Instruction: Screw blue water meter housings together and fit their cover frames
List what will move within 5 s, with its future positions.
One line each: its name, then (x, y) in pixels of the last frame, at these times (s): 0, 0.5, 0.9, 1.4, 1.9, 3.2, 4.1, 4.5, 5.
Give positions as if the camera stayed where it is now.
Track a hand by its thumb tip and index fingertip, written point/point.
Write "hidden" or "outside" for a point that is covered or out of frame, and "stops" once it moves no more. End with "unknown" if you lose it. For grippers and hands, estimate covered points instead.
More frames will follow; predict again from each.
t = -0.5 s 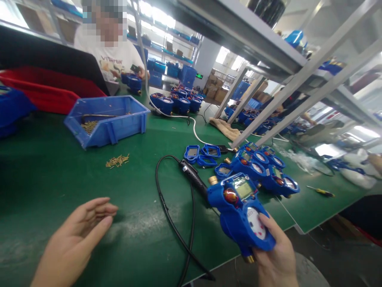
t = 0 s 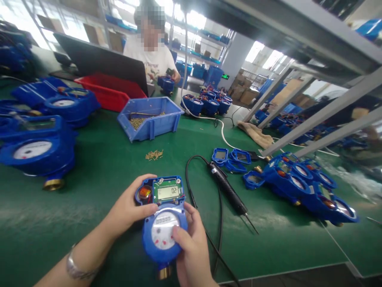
blue water meter with brass fittings: (162, 217) (154, 219) (156, 220) (154, 221) (155, 218) stops
blue cover frame with window: (220, 156) (220, 156) (220, 155) (213, 185) (208, 226) (244, 241) (237, 232) (234, 228) (232, 227)
left hand: (162, 206)/(157, 179) (151, 209)/(150, 183) (149, 208)/(149, 180) (146, 193)/(140, 168) (199, 219)/(196, 188) outside/(244, 219) (238, 274)/(220, 206) outside/(245, 243) outside/(252, 272)
right hand: (174, 227)/(184, 204) (203, 183)/(206, 178) (219, 159)/(220, 159) (217, 205)/(219, 205) (218, 251)/(219, 268) (251, 270)/(256, 286) (246, 259)/(248, 276) (247, 255)/(244, 267) (252, 269)/(248, 281)

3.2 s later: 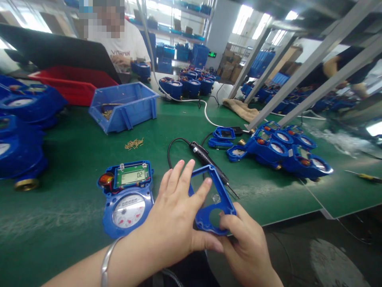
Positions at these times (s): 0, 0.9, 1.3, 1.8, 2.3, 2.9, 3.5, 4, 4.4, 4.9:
blue water meter with brass fittings: (127, 198) (127, 198) (127, 198) (127, 198) (127, 198) (141, 199) (143, 200) stops
blue cover frame with window: (211, 201) (204, 194) (201, 191) (192, 189) (150, 200) (119, 165) (124, 171) (121, 172) (127, 173) (127, 174)
left hand: (223, 253)/(211, 182) (202, 227)/(185, 173) (206, 241)/(207, 201) (193, 236)/(205, 221) (117, 216)/(128, 218) (101, 161)/(110, 157) (97, 163)/(122, 165) (100, 182)/(123, 166) (119, 181)/(122, 168) (117, 182)/(123, 168)
right hand: (216, 223)/(220, 235) (211, 215)/(212, 228) (211, 211)/(209, 222) (208, 219)/(205, 230) (161, 219)/(183, 181) (134, 178)/(121, 149) (133, 182)/(116, 162) (134, 184)/(118, 163) (125, 199)/(124, 162) (153, 156)/(158, 151)

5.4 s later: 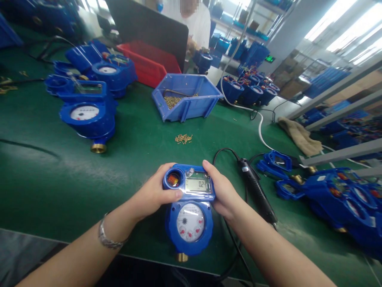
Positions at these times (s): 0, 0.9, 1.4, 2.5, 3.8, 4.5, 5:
blue water meter with brass fittings: (190, 209) (192, 208) (189, 207) (183, 201) stops
blue cover frame with window: (189, 183) (191, 183) (188, 183) (184, 239) (175, 239) (180, 237) (179, 237)
right hand: (200, 162)/(191, 170) (199, 162)/(194, 168) (200, 162)/(197, 172) (189, 227)/(193, 188) (198, 237)/(184, 238) (203, 235)/(199, 234) (200, 234)/(198, 232)

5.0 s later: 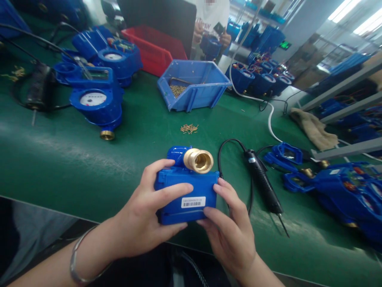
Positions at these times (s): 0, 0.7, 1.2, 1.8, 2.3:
blue water meter with brass fittings: (188, 187) (185, 181) (185, 179) (190, 167) (209, 192)
blue cover frame with window: (185, 217) (185, 209) (185, 206) (192, 188) (218, 188)
left hand: (177, 213)/(187, 188) (174, 207)/(185, 177) (176, 203)/(186, 173) (189, 191)/(188, 157) (198, 214)/(196, 158)
right hand: (205, 216)/(204, 213) (203, 208)/(201, 208) (201, 206)/(205, 202) (196, 199)/(218, 145) (222, 158)/(208, 149)

